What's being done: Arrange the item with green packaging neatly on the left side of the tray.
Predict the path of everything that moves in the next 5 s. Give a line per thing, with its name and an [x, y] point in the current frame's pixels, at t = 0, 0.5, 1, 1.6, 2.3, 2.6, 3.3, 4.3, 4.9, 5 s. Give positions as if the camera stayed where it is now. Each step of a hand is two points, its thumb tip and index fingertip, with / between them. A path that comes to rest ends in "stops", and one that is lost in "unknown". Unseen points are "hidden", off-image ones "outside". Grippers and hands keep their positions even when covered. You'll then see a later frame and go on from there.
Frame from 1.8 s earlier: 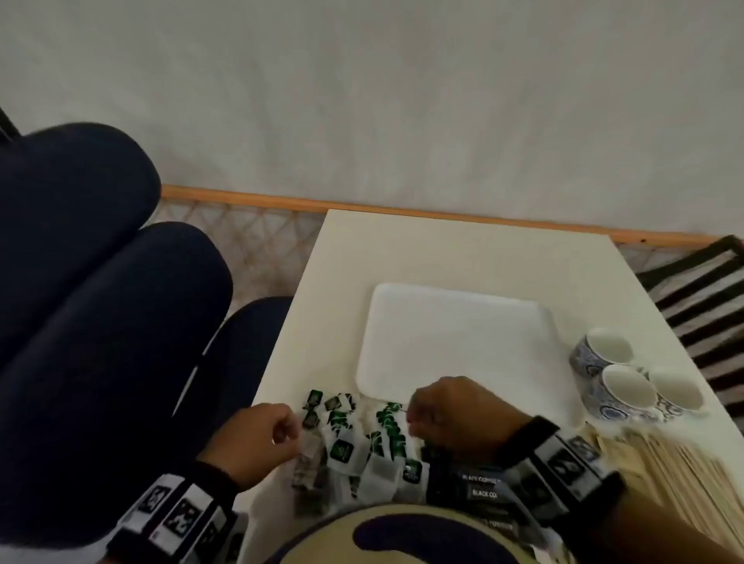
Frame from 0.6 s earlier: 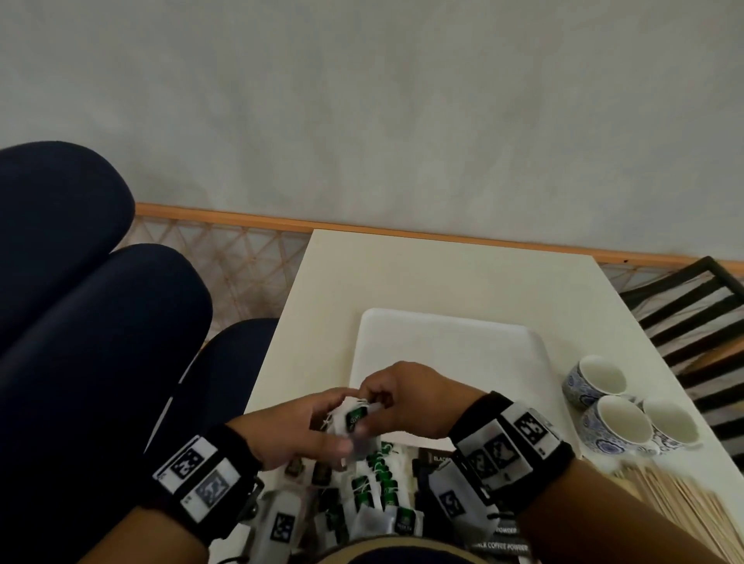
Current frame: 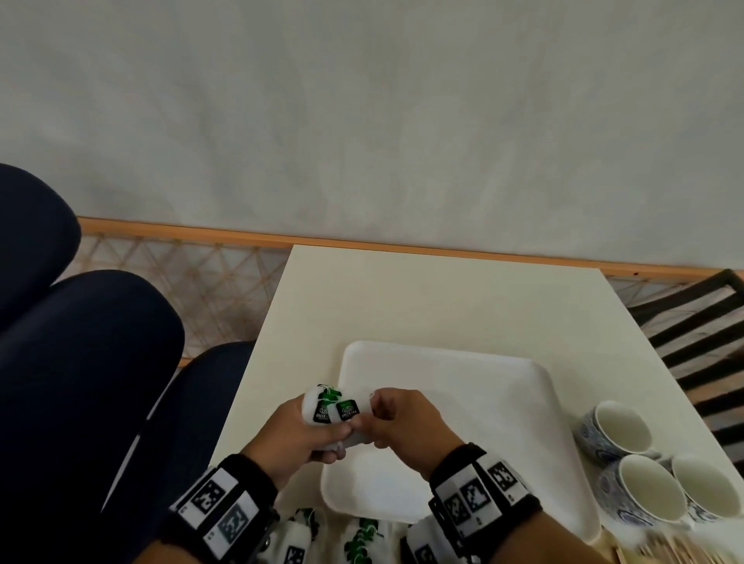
stack of green-tagged tea bags: [324, 408] [307, 402] [307, 406] [313, 396] [304, 372] [298, 382] [298, 389] [314, 388] [317, 376] [313, 371]
green-tagged tea bag: [350, 414] [380, 360] [367, 343] [363, 338] [363, 333] [363, 333] [363, 333] hidden hidden hidden
green-tagged tea bag: hidden hidden hidden hidden [335, 362] [362, 345] [361, 338] stops
left hand: [355, 429]/[351, 414] [320, 408]/[323, 400] [316, 413]/[322, 402] [315, 414]/[329, 388] [341, 386]/[330, 368] [315, 391]/[314, 378] [315, 396]/[314, 382] [321, 400]/[327, 379] [322, 384]/[332, 367] [328, 381]/[334, 365]
right hand: [353, 420]/[369, 427] [387, 358]/[407, 365] [376, 341]/[380, 353] [371, 339]/[377, 334] [328, 379]/[341, 385] [369, 349]/[374, 366] [368, 346]/[379, 350] [362, 369]/[376, 354] [333, 351]/[345, 365] [326, 375]/[335, 375]

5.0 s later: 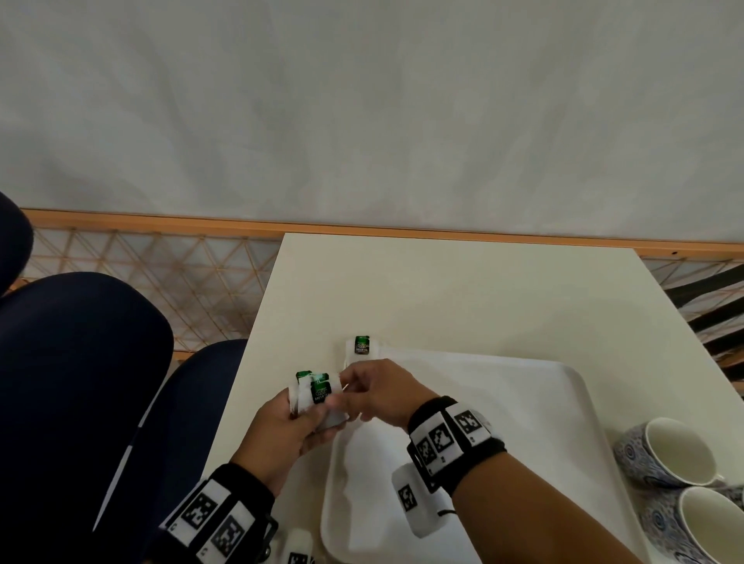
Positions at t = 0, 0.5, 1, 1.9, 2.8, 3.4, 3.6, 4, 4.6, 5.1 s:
stack of green-tagged tea bags: [307, 393] [297, 396] [305, 403] [290, 400] [299, 397] [307, 401] [305, 403] [313, 401] [358, 389] [357, 378]
green-tagged tea bag: [324, 395] [361, 367] [361, 359] [361, 365] [367, 360] [367, 360] [367, 360] hidden hidden hidden
green-tagged tea bag: hidden hidden hidden hidden [325, 394] [358, 375] [358, 375] [357, 374] [358, 369] hidden
left hand: [325, 404]/[333, 384] [303, 392]/[311, 387] [307, 404]/[317, 394] [290, 394]/[302, 394] [313, 393]/[327, 390] [305, 401]/[314, 405] [302, 405]/[313, 408] [309, 402]/[321, 409] [315, 407]/[323, 409] [320, 394]/[325, 378]
right hand: [323, 400]/[334, 396] [367, 372]/[383, 383] [368, 361]/[380, 365] [368, 373]/[384, 388] [321, 403]/[342, 412] [364, 376]/[376, 384] [365, 369]/[381, 370] [364, 358]/[376, 370] [368, 388]/[384, 404] [350, 393]/[378, 379]

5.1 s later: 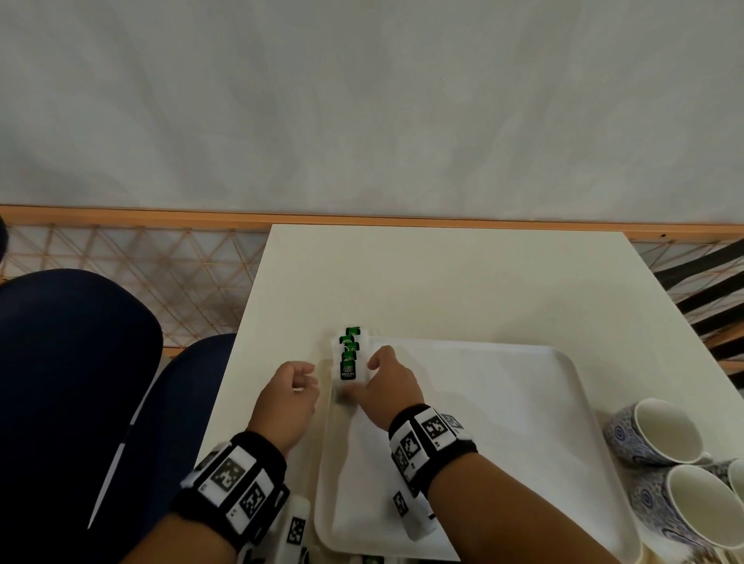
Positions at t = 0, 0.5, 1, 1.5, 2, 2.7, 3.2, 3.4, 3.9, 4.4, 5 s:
stack of green-tagged tea bags: hidden hidden hidden outside outside outside [323, 553] [326, 503] [317, 432] [297, 417] [281, 421]
green-tagged tea bag: hidden hidden hidden hidden hidden hidden hidden hidden hidden [347, 432] [351, 379]
left hand: [311, 387]/[316, 370] [328, 361]/[326, 330] [312, 374]/[319, 343] outside/[295, 552] outside outside outside/[353, 514] [345, 544]/[356, 488] [346, 471]/[347, 423] [317, 419]/[320, 404] [291, 409]/[294, 404]
right hand: [342, 384]/[369, 370] [342, 379]/[368, 366] [348, 397]/[366, 381] outside outside outside [322, 563]/[336, 541] [320, 498]/[326, 473] [329, 444]/[350, 441] [338, 441]/[349, 437] [352, 379]/[360, 387]

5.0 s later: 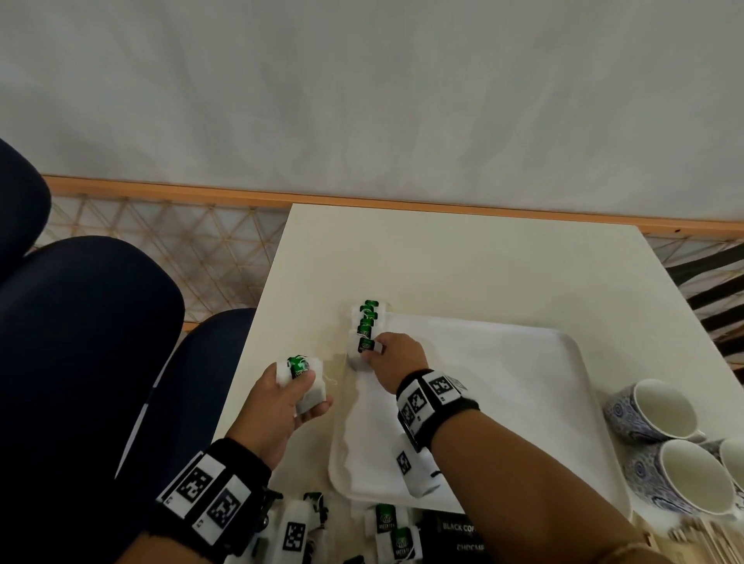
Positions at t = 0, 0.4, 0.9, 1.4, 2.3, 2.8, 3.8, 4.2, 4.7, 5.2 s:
stack of green-tagged tea bags: [301, 379] [307, 379] [318, 370] [311, 363] [290, 361] [293, 368] [298, 366] [295, 369] [297, 373] [304, 365]
green-tagged tea bag: hidden hidden hidden [335, 371] [359, 354] [363, 347] [363, 347] [363, 347] hidden hidden
green-tagged tea bag: hidden hidden hidden hidden hidden hidden [335, 371] [363, 366] [362, 357] hidden
left hand: [311, 369]/[313, 365] [316, 374]/[320, 367] [326, 375]/[328, 356] [326, 362]/[328, 357] [286, 347]/[292, 348] [289, 353]/[296, 356] [302, 350]/[308, 352] [292, 350]/[296, 352] [292, 356]/[296, 360] [315, 356]/[320, 358]
right hand: [365, 348]/[373, 356] [353, 359]/[382, 338] [342, 346]/[356, 354] [340, 379]/[342, 362] [367, 353]/[373, 359] [354, 368]/[382, 350] [340, 371]/[350, 377] [369, 358]/[372, 367] [351, 368]/[382, 349] [328, 370]/[338, 372]

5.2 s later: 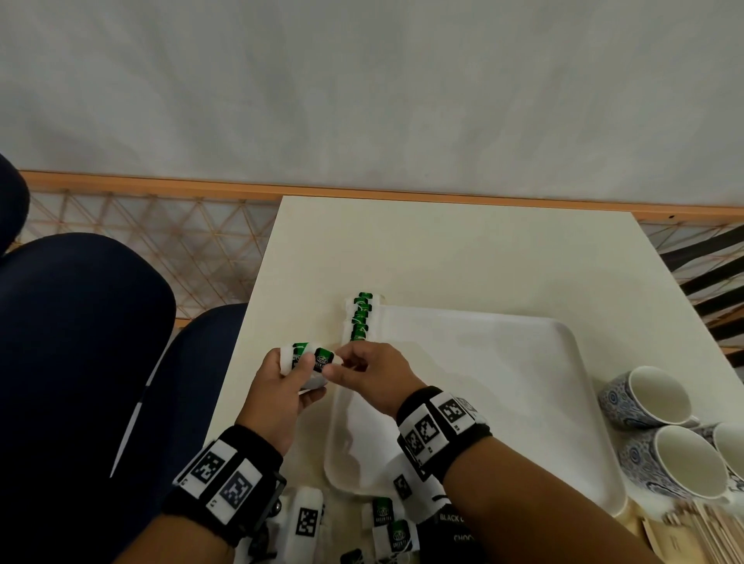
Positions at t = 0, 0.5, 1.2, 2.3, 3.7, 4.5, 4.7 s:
stack of green-tagged tea bags: [298, 361] [287, 362] [291, 367] [301, 376] [309, 380] [353, 373] [354, 371]
green-tagged tea bag: [322, 365] [358, 368] [356, 355] [356, 355] hidden hidden hidden
left hand: [308, 351]/[313, 353] [281, 349]/[292, 351] [285, 354]/[297, 356] [293, 357]/[314, 357] [306, 357]/[320, 361] [296, 357]/[313, 363] [290, 361]/[308, 366]
right hand: [322, 364]/[332, 367] [365, 365]/[371, 371] [346, 369]/[376, 350] [351, 368]/[360, 378] [343, 378]/[372, 351] [354, 374]/[374, 381] [343, 382]/[372, 366]

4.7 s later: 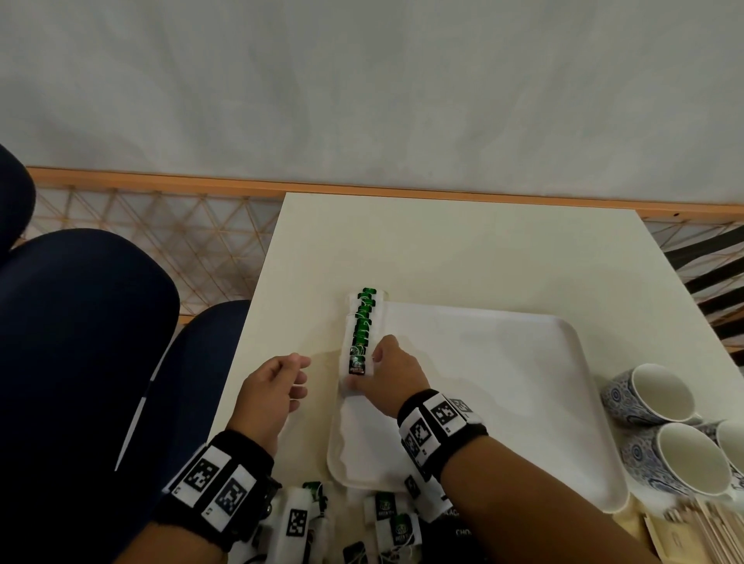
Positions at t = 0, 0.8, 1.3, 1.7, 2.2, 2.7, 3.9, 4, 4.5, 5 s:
green-tagged tea bag: hidden [295, 512] [293, 517] [305, 486] [320, 477] [338, 480] [358, 380] [359, 376] [357, 374] hidden
stack of green-tagged tea bags: hidden [270, 501] [269, 500] [272, 507] [271, 499] outside [293, 429] [295, 422] [304, 413] [296, 395]
left hand: [294, 356]/[312, 361] [279, 472]/[281, 452] [276, 536]/[281, 470] [272, 512]/[271, 495] [269, 504]/[263, 511] outside/[295, 529] [303, 421]/[316, 419] [305, 416]/[320, 412] [323, 428]/[324, 403] [334, 412]/[332, 387]
right hand: [346, 377]/[375, 362] [302, 492]/[309, 463] [298, 521]/[310, 500] [306, 491]/[319, 478] [323, 468]/[334, 472] [340, 469]/[353, 475] [363, 373]/[372, 379] [363, 368]/[371, 371] [341, 386]/[374, 363] [324, 401]/[344, 410]

